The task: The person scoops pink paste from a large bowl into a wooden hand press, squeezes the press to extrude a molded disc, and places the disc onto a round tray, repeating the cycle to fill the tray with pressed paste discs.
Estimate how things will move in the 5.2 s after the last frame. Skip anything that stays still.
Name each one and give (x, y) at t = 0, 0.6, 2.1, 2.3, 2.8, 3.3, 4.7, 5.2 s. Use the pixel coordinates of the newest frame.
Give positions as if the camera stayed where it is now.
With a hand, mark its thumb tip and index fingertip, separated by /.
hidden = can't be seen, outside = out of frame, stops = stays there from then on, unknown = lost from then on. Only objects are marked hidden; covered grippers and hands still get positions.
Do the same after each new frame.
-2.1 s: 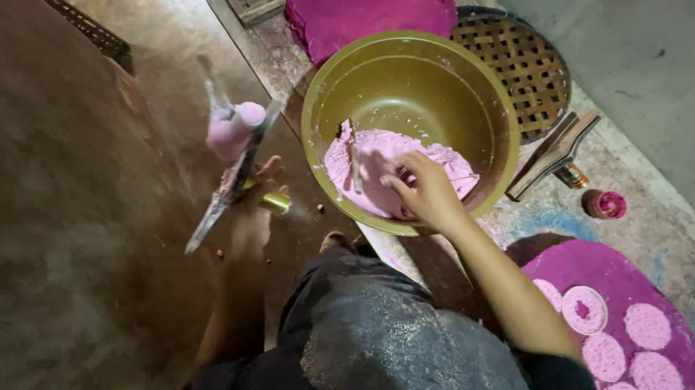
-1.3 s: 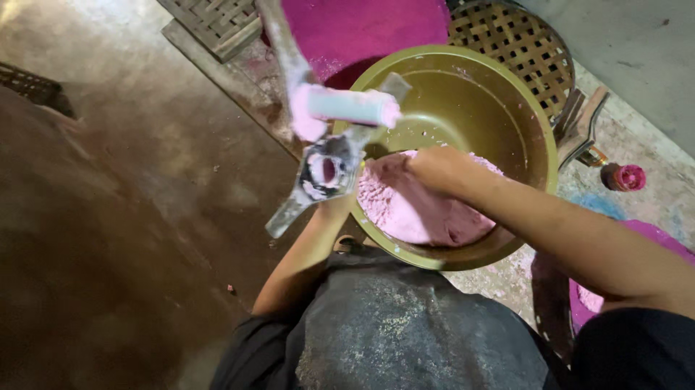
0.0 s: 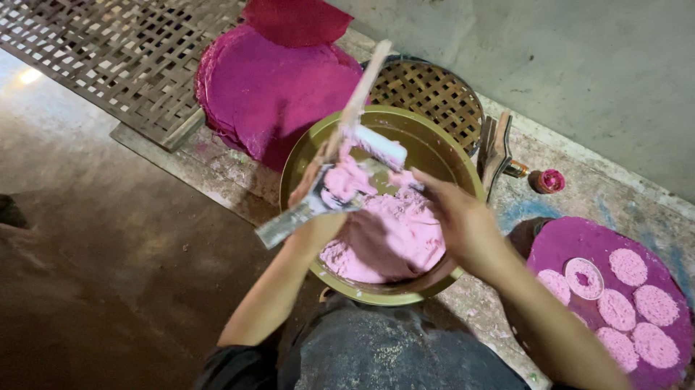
wooden hand press with brass barrel: (343, 168) (344, 148) (341, 199) (349, 192) (350, 185) (322, 146) outside outside
flat metal spatula: (393, 177) (383, 205) (376, 220) (379, 212) (387, 203) (373, 163) (363, 264) (363, 264)
left hand: (351, 175)/(346, 158) (354, 169)/(338, 140) (352, 220)/(345, 205) (356, 220)/(354, 194) (338, 192)/(350, 160) (338, 164)/(316, 126) (644, 371)/(637, 336) outside
right hand: (430, 214)/(421, 175) (395, 224)/(393, 198) (438, 250)/(425, 230) (432, 234)/(416, 210) (446, 237)/(442, 223) (406, 212)/(398, 157) outside outside

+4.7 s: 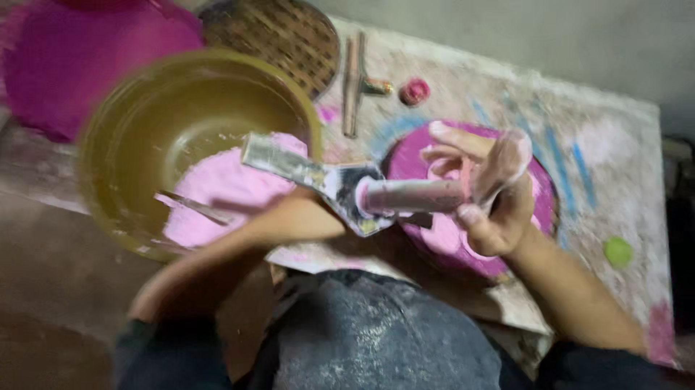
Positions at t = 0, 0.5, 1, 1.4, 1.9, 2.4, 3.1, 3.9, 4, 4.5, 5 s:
wooden hand press with brass barrel: (418, 195) (502, 168) (508, 171) (492, 159) (504, 164) (540, 174) (593, 235) (594, 234) (594, 231) (586, 227) (494, 217)
white ring mold: (447, 181) (447, 181) (447, 181) (447, 181) (447, 181) (451, 175) (466, 162) (452, 160) (452, 160) (442, 200) (443, 199)
round woven tray with purple liner and pink discs: (469, 200) (469, 200) (469, 200) (469, 200) (469, 200) (469, 200) (469, 200) (468, 201) (473, 198) (484, 194) (484, 194)
left hand: (379, 220)/(378, 195) (478, 200)/(476, 185) (455, 82)/(476, 83) (439, 75)/(452, 82) (453, 88)/(479, 98) (421, 194)/(436, 154) (451, 194)/(447, 129) (400, 177)/(389, 165) (408, 204)/(387, 178) (427, 232)/(421, 177) (415, 118)/(480, 109)
right hand: (459, 208)/(504, 134) (630, 231)/(547, 162) (569, 197)/(524, 221) (526, 182)/(506, 221) (549, 187)/(514, 198) (578, 213)/(534, 194) (600, 287)/(563, 248) (605, 291)/(568, 245) (603, 287)/(570, 243) (601, 287)/(556, 242) (532, 228)/(494, 253)

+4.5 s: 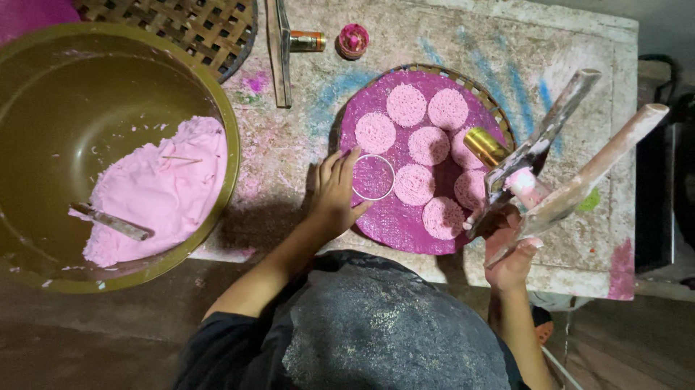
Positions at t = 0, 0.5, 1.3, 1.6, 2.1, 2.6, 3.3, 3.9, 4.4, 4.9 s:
wooden hand press with brass barrel: (526, 186) (423, 192) (405, 148) (385, 147) (394, 142) (387, 162) (527, 195) (535, 198) (554, 202) (571, 210)
white ring mold: (371, 178) (368, 179) (368, 179) (368, 179) (368, 179) (368, 179) (381, 176) (389, 176) (412, 175) (440, 216)
left hand: (370, 206)/(353, 150) (311, 98)/(386, 77) (321, 84)/(334, 97) (293, 74)/(314, 91) (310, 69)/(330, 84) (311, 97)/(336, 105) (383, 181)/(389, 177) (380, 207)/(371, 151) (391, 215)/(370, 156) (392, 252)/(394, 188)
right hand: (534, 250)/(500, 201) (471, 192)/(439, 218) (436, 169)/(443, 175) (412, 170)/(412, 173) (426, 160)/(434, 180) (427, 186)/(410, 180) (545, 249)/(507, 215) (550, 248)/(521, 211) (571, 250)/(530, 214) (579, 259)/(540, 226)

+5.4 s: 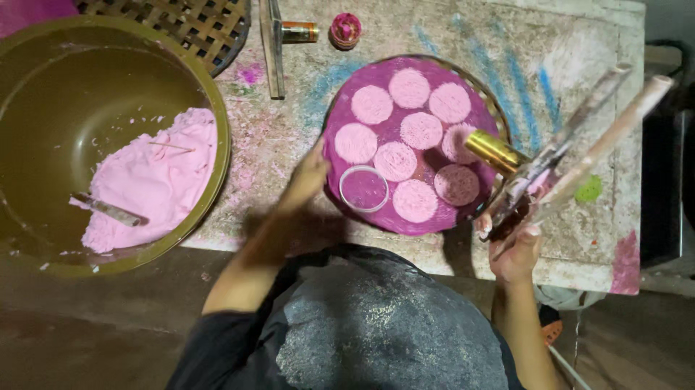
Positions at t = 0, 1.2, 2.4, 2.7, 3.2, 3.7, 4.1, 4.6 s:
wooden hand press with brass barrel: (538, 182) (536, 135) (540, 136) (540, 136) (539, 138) (515, 71) (243, 210) (112, 173)
round woven tray with purple liner and pink discs: (415, 145) (404, 149) (420, 150) (421, 147) (423, 140) outside stops
left hand: (332, 160)/(331, 128) (343, 205)/(344, 183) (353, 191)/(353, 177) (364, 175)/(371, 162) (349, 174)/(342, 157) (322, 173)/(312, 129) (209, 233)/(227, 199) (63, 208)/(79, 201)
right hand: (538, 237)/(521, 190) (501, 139)/(514, 129) (511, 140)/(521, 141) (515, 141)/(521, 143) (519, 177)/(572, 152) (507, 155)/(507, 130) (287, 191)/(264, 154) (252, 144)/(225, 134)

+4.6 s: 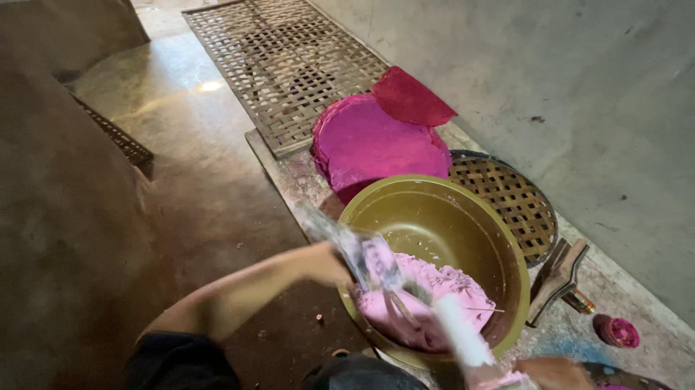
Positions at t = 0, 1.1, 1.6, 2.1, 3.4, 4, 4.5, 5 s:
wooden hand press with brass barrel: (407, 290) (350, 218) (347, 223) (351, 219) (389, 224) (390, 223) (397, 268) (401, 260)
flat metal spatula: (401, 307) (401, 307) hidden hidden (435, 245) (420, 277) (491, 313) (491, 306)
left hand: (367, 284)/(373, 286) (365, 239)/(361, 225) (364, 241)/(357, 227) (367, 237)/(360, 226) (389, 246)/(389, 222) (390, 248)/(389, 213) (404, 293)/(406, 253) (402, 284)/(411, 245)
right hand: (519, 374)/(501, 343) (420, 280)/(411, 268) (394, 267)/(394, 263) (391, 280)/(394, 280) (464, 288)/(458, 251) (429, 302)/(427, 277) (431, 309)/(429, 291) (428, 295)/(427, 281)

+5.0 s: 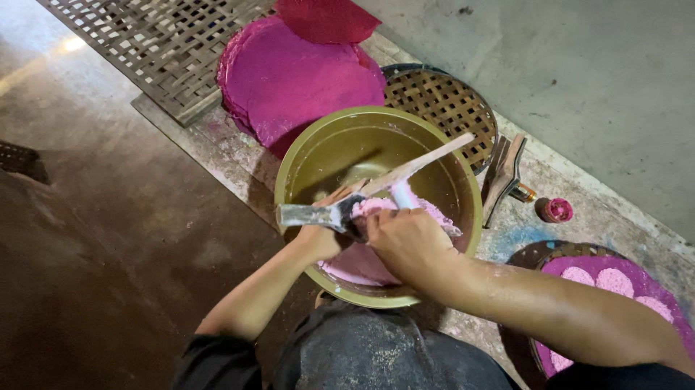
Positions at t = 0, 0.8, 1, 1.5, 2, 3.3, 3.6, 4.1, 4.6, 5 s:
wooden hand press with brass barrel: (358, 204) (338, 154) (325, 149) (325, 167) (265, 134) outside outside (672, 335) (613, 309) (630, 307)
flat metal spatula: (451, 230) (391, 193) (362, 211) (413, 148) (371, 175) (329, 242) stops
left hand: (365, 226)/(365, 187) (349, 186)/(336, 155) (337, 176)/(317, 144) (307, 218)/(323, 198) (297, 179)/(297, 166) outside (662, 306)/outside (620, 256)/(646, 237) (546, 220)/(563, 218) (572, 217)/(588, 220)
right hand: (391, 232)/(387, 219) (404, 216)/(396, 200) (388, 237)/(374, 211) (444, 169)/(428, 145) (390, 213)/(379, 190) outside outside outside/(663, 380) (659, 344)/(621, 373) (667, 342)/(639, 365)

